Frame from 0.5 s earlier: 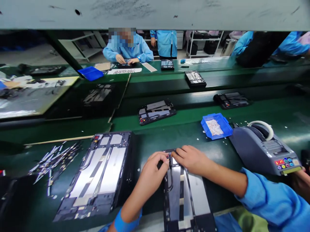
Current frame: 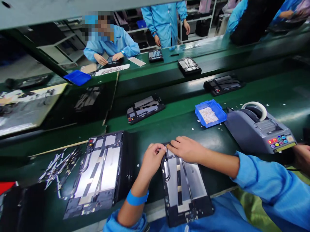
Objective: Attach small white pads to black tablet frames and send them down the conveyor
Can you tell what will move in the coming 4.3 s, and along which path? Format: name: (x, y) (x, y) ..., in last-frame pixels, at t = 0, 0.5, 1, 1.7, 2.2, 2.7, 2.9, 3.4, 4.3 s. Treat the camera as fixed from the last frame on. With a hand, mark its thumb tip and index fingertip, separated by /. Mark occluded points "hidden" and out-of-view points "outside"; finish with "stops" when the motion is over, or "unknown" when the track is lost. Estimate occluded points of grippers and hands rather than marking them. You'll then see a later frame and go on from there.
black tablet frame with silver panels: (185, 184) (186, 183) (185, 183) (184, 181) (144, 180) (84, 178) stops
black tablet frame with silver panels: (145, 109) (145, 109) (145, 109) (145, 109) (145, 109) (122, 113) (148, 113) (158, 137) (177, 179)
left hand: (164, 148)/(165, 151) (164, 147)/(165, 150) (164, 148)/(161, 145) (163, 159)/(157, 148) unknown
right hand: (174, 151)/(169, 148) (174, 151)/(170, 148) (175, 151)/(170, 148) (188, 144)/(185, 141) (156, 126)/(159, 134) (134, 102)/(136, 105) (161, 124)/(165, 122) (193, 181)/(194, 169) (191, 159)/(187, 148)

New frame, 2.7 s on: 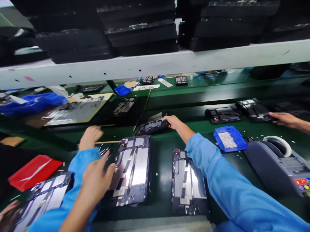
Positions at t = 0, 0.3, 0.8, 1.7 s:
black tablet frame with silver panels: (154, 124) (180, 128) (186, 150) (197, 196)
left hand: (115, 165)/(112, 155) (164, 193)/(162, 172) unknown
right hand: (164, 117)/(165, 119) (189, 139)/(191, 138) (212, 202)/(212, 191) (210, 179)/(207, 167)

